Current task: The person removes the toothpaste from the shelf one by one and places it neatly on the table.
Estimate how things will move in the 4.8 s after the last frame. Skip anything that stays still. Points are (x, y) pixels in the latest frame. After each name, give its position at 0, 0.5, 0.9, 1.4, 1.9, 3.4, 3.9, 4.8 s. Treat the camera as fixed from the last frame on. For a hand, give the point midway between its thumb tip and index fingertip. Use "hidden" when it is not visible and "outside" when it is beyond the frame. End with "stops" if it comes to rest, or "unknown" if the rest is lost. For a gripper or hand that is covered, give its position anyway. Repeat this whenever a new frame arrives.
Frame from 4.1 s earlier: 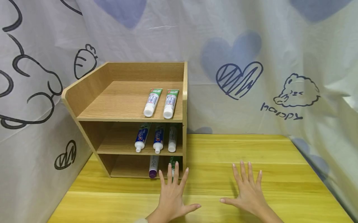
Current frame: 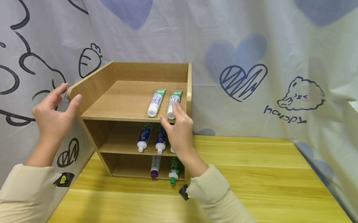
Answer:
green and white toothpaste tube: (174, 103) (174, 103) (174, 103) (175, 102) (175, 102) (197, 85) (207, 93) (208, 113)
right hand: (167, 109) (167, 109) (170, 109) (172, 108) (173, 106) (199, 95) (208, 103) (208, 122)

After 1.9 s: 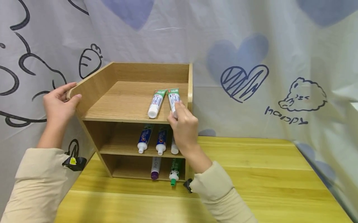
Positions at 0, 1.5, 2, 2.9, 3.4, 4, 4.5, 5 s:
green and white toothpaste tube: (175, 103) (198, 86) (208, 94) (207, 114) (206, 125) (205, 138) (202, 149) (200, 155)
right hand: (173, 107) (199, 97) (208, 105) (208, 123) (207, 135) (204, 146) (201, 154) (199, 157)

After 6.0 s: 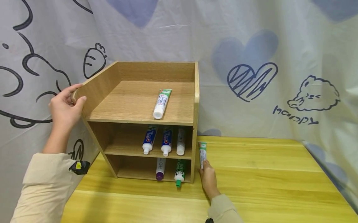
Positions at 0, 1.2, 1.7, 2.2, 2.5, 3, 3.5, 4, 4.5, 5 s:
right hand: (199, 162) (207, 147) (210, 139) (209, 131) (207, 126) (197, 119) (178, 115) (160, 109) (156, 109) (156, 108)

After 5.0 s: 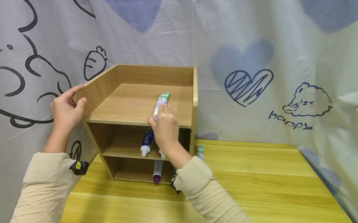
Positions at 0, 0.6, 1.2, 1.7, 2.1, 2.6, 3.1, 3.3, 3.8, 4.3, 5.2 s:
green and white toothpaste tube: (161, 105) (162, 106) (165, 110) (167, 113) (168, 113) (173, 106) (180, 96) (184, 94) (203, 94) (219, 100) (224, 115)
right hand: (155, 110) (159, 110) (164, 112) (169, 117) (172, 118) (177, 114) (186, 107) (191, 106) (209, 104) (222, 110) (226, 126)

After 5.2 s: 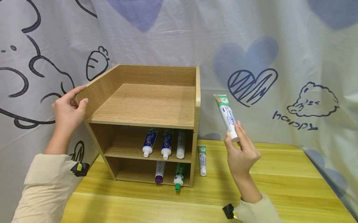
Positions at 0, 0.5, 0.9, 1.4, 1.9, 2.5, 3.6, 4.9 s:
green and white toothpaste tube: (227, 116) (228, 126) (228, 137) (227, 145) (224, 153) (221, 157) (216, 160) (215, 161)
right hand: (229, 127) (228, 137) (227, 145) (226, 153) (223, 158) (220, 159) (216, 161) (213, 164)

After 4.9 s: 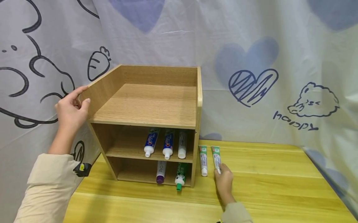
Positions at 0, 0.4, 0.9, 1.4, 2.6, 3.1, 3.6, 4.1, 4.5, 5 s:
white toothpaste tube: (182, 144) (182, 144) (182, 144) (182, 144) (182, 144) (182, 144) (182, 144) (182, 144) (183, 148) (184, 152)
right hand: (214, 164) (218, 157) (219, 153) (215, 154) (182, 157) (178, 152) (178, 151) (180, 153) (181, 158) (184, 164)

